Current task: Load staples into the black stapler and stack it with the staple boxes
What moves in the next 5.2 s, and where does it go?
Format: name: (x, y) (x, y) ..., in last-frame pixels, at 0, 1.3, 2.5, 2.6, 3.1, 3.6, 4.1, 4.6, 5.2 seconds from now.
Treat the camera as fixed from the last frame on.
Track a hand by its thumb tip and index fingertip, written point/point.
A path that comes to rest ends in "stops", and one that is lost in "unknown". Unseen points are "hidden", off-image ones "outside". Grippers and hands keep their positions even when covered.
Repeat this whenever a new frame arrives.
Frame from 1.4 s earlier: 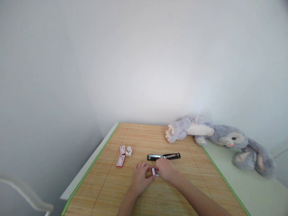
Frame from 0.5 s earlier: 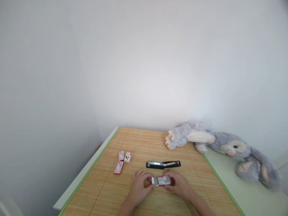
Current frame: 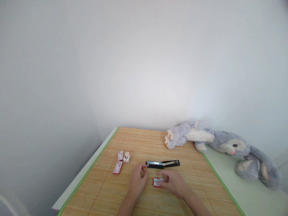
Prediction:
black stapler: (162, 164) (162, 168) (159, 169) (156, 168) (153, 168) (174, 172) (174, 177) (172, 178) (167, 171)
white and red sliding staple box: (159, 182) (159, 182) (159, 182) (159, 182) (159, 182) (159, 183) (164, 189) (158, 176) (162, 174)
left hand: (149, 173)/(150, 168) (153, 175)/(153, 167) (153, 175)/(153, 167) (153, 175)/(153, 167) (152, 175)/(152, 164) (151, 185)/(159, 170) (165, 200)/(166, 179) (161, 186)/(160, 168) (165, 187)/(161, 165)
right hand: (161, 184)/(159, 177) (155, 169)/(155, 171) (168, 167)/(168, 164) (161, 166)/(162, 163) (155, 171)/(156, 167) (175, 177)/(175, 173) (172, 182)/(174, 176) (172, 181)/(171, 178) (169, 174)/(167, 171)

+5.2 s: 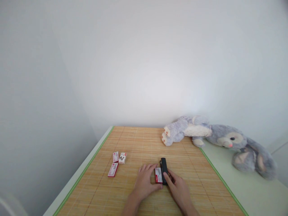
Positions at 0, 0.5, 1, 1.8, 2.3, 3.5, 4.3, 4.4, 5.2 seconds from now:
black stapler: (164, 170) (165, 171) (165, 171) (164, 170) (164, 170) (165, 170) (165, 170) (164, 171) (173, 171)
white and red sliding staple box: (158, 175) (161, 179) (161, 179) (161, 179) (161, 179) (161, 179) (161, 179) (161, 179) (183, 180)
red-bordered staple box: (113, 170) (114, 170) (156, 173) (161, 174) (162, 176) (162, 176) (162, 176) (162, 176) (183, 177)
red-bordered staple box: (116, 157) (116, 157) (116, 157) (116, 157) (116, 157) (159, 172) (159, 172) (159, 172) (169, 170)
small white box with black picture: (122, 158) (122, 158) (122, 158) (122, 158) (122, 158) (122, 158) (157, 161) (157, 162) (165, 162)
left hand: (162, 188)/(159, 165) (118, 170)/(113, 165) (159, 179)/(154, 167) (161, 182)/(160, 165) (118, 159)/(117, 150) (123, 153)/(119, 153) (155, 157)/(156, 156) (156, 157)/(157, 157) (171, 171)/(162, 160)
right hand: (166, 174)/(165, 170) (172, 172)/(167, 169) (171, 172)/(167, 172) (169, 174)/(166, 171) (169, 173)/(166, 172) (164, 177)/(173, 163) (160, 185)/(165, 164) (160, 185)/(164, 164) (175, 186)/(174, 165)

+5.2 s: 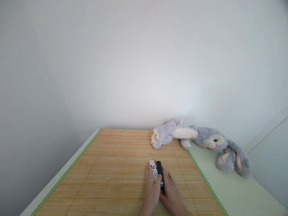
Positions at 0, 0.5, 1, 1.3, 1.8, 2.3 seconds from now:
black stapler: (160, 175) (182, 173) stops
white and red sliding staple box: (166, 186) (179, 185) (177, 183) stops
red-bordered staple box: (168, 183) (179, 182) (178, 180) stops
red-bordered staple box: (155, 175) (178, 176) stops
small white box with black picture: (153, 166) (172, 164) stops
left hand: (158, 175)/(149, 164) (172, 172)/(164, 160) (176, 185)/(172, 165) (176, 184)/(173, 166) (155, 181)/(155, 168) (139, 181)/(136, 165)
right hand: (161, 191)/(161, 168) (181, 188)/(182, 167) (180, 187)/(180, 168) (181, 187)/(181, 167) (185, 193)/(192, 172) (147, 187)/(149, 171)

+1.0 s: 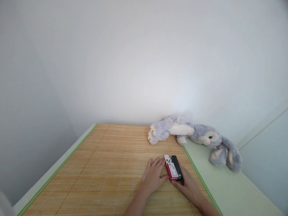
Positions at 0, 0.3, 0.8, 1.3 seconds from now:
left hand: (171, 178)/(168, 160) (170, 178)/(168, 160) (151, 175)/(151, 163) (135, 175)/(132, 160)
right hand: (175, 181)/(175, 163) (175, 180)/(176, 162) (179, 186)/(187, 166) (143, 181)/(144, 165)

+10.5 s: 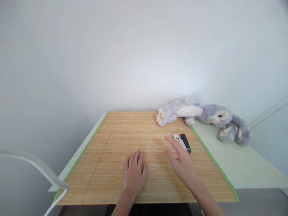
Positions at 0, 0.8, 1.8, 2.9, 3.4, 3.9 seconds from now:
black stapler: (186, 143) (186, 143) (165, 147) (165, 150) (165, 150) (159, 148)
white and red sliding staple box: hidden (180, 149) (162, 155) (143, 156) (144, 156) (153, 168)
red-bordered staple box: hidden (181, 147) (161, 153) (127, 159) stops
red-bordered staple box: (182, 145) (182, 145) (161, 148) (132, 145) stops
small white box with black picture: (177, 138) (177, 138) (158, 140) (145, 141) stops
left hand: (145, 164)/(145, 152) (149, 161)/(148, 148) (159, 148)/(156, 142) (130, 163)/(132, 151) (145, 157)/(146, 152) (158, 172)/(156, 161)
right hand: (167, 152)/(167, 142) (157, 159)/(160, 146) (167, 148)/(166, 142) (165, 150)/(167, 145) (165, 150)/(167, 145) (160, 149)/(159, 144)

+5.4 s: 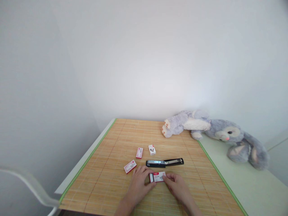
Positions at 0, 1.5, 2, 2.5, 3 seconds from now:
white and red sliding staple box: (158, 177) (153, 176) (152, 176) (152, 175) (155, 174)
left hand: (154, 184)/(155, 175) (155, 185)/(153, 168) (155, 183)/(153, 169) (149, 183)/(151, 173) (147, 182)/(151, 174)
right hand: (163, 176)/(164, 182) (151, 161)/(151, 163) (153, 163)/(153, 163) (153, 169)/(152, 170) (159, 175)/(157, 172)

